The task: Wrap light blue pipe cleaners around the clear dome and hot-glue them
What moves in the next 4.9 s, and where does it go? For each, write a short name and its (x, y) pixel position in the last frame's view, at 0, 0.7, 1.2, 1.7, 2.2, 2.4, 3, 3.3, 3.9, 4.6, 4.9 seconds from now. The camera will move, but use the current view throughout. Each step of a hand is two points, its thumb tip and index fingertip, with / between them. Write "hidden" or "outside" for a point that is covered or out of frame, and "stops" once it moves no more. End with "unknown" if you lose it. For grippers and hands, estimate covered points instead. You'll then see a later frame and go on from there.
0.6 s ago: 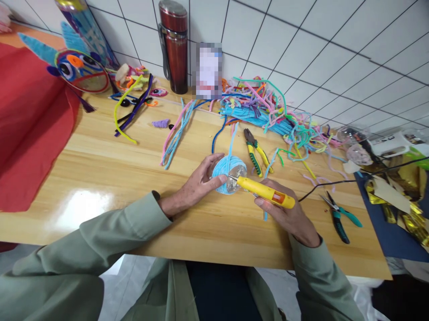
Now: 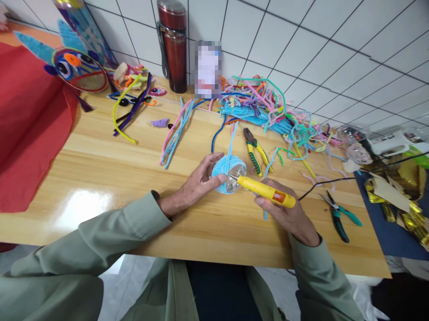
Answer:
clear dome wrapped in light blue pipe cleaners: (229, 174) (229, 174) (230, 175) (229, 175) (229, 175) (229, 175) (230, 176) (231, 180) (232, 183) stops
yellow hot glue gun: (264, 191) (263, 191) (264, 192) (264, 191) (265, 191) (265, 191) (285, 184) (316, 177) (298, 185) (301, 188) (301, 188)
left hand: (227, 178)/(225, 156) (227, 178)/(225, 156) (227, 177)/(225, 156) (227, 177)/(225, 156) (227, 177)/(225, 157) (228, 178)/(225, 157) (227, 177)/(226, 157) (228, 179)/(227, 161) (231, 185)/(229, 164) stops
right hand: (254, 197)/(258, 200) (253, 197)/(258, 201) (253, 197)/(259, 201) (253, 197)/(259, 201) (253, 197)/(259, 201) (253, 197)/(258, 200) (270, 190)/(267, 190) (302, 187)/(302, 183) (301, 192)/(301, 177) (326, 172)/(326, 172) (324, 178)/(321, 179)

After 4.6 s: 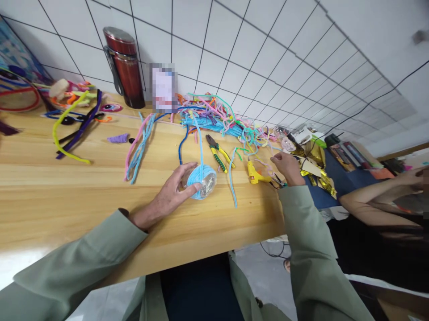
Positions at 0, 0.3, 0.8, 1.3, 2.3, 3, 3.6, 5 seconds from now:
left hand: (200, 183)/(196, 165) (202, 184)/(198, 166) (202, 185)/(199, 165) (203, 191)/(203, 168) (204, 192)/(203, 169) (206, 195)/(203, 168) (205, 197)/(203, 166) (202, 203)/(202, 163)
right hand: (271, 160)/(272, 160) (271, 164)/(270, 166) (225, 162)/(218, 155) (206, 170)/(203, 167) (208, 183)/(212, 170) stops

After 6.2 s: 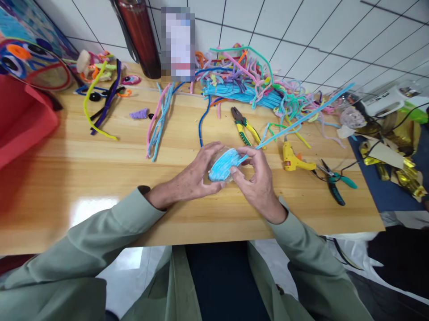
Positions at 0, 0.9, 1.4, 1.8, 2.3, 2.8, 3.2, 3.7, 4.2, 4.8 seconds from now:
left hand: (223, 187)/(226, 148) (225, 177)/(222, 151) (225, 177)/(222, 152) (225, 178)/(222, 152) (225, 177)/(222, 152) (226, 177)/(220, 152) (224, 176)/(219, 152) (223, 175)/(217, 152) stops
right hand: (231, 167)/(236, 151) (234, 166)/(234, 157) (229, 170)/(232, 157) (229, 170)/(231, 158) (229, 170)/(231, 158) (228, 170)/(230, 158) (232, 168)/(235, 162) stops

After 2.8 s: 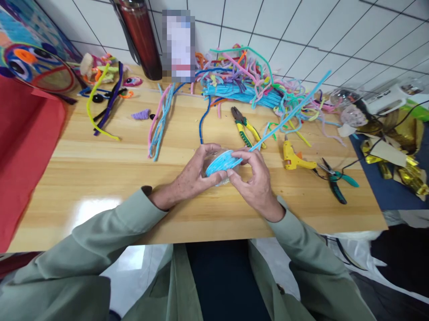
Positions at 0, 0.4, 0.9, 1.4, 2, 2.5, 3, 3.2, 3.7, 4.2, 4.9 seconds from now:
clear dome wrapped in light blue pipe cleaners: (222, 165) (220, 165) (220, 165) (220, 165) (219, 164) (219, 163) (217, 161) (217, 160) (214, 156) (218, 164) (216, 160)
left hand: (226, 176)/(221, 152) (225, 175)/(220, 152) (223, 174)/(218, 152) (224, 174)/(217, 151) (223, 173)/(215, 151) (222, 174)/(218, 148) (220, 169)/(219, 147) (219, 168)/(217, 146) (217, 166)/(213, 142) (221, 173)/(220, 148) (219, 169)/(217, 145)
right hand: (229, 169)/(231, 157) (232, 167)/(235, 161) (236, 164)/(235, 163) (234, 163)/(234, 158) (237, 161)/(235, 160) (236, 161)/(236, 163) (233, 161)/(232, 162) (231, 165)/(229, 160) (228, 171)/(227, 154) (236, 162)/(232, 163) (224, 175)/(228, 157)

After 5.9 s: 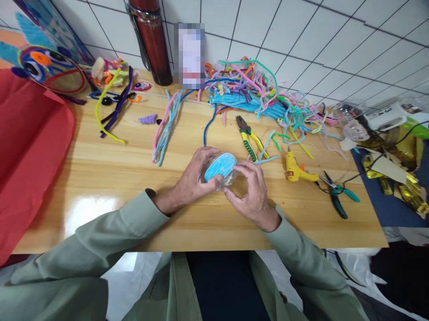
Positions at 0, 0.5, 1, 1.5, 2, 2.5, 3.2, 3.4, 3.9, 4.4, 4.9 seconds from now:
right hand: (224, 185)/(232, 166) (223, 185)/(232, 165) (224, 183)/(232, 164) (224, 187)/(224, 171) (240, 174)/(237, 172) (233, 178)/(231, 171) (228, 182)/(231, 170) (228, 182)/(231, 169) (229, 181)/(230, 169) (229, 181)/(230, 168) (222, 184)/(230, 167)

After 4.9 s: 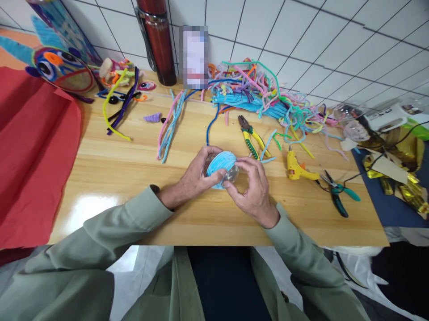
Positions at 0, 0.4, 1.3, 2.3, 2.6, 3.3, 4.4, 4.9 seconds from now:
left hand: (227, 171)/(221, 155) (227, 173)/(221, 156) (232, 186)/(229, 152) (232, 187)/(231, 152) stops
right hand: (225, 180)/(233, 163) (225, 180)/(232, 164) (234, 172)/(239, 162) (242, 168)/(241, 157) (235, 174)/(238, 165) (230, 175)/(232, 162) (237, 172)/(238, 174) (234, 173)/(238, 175)

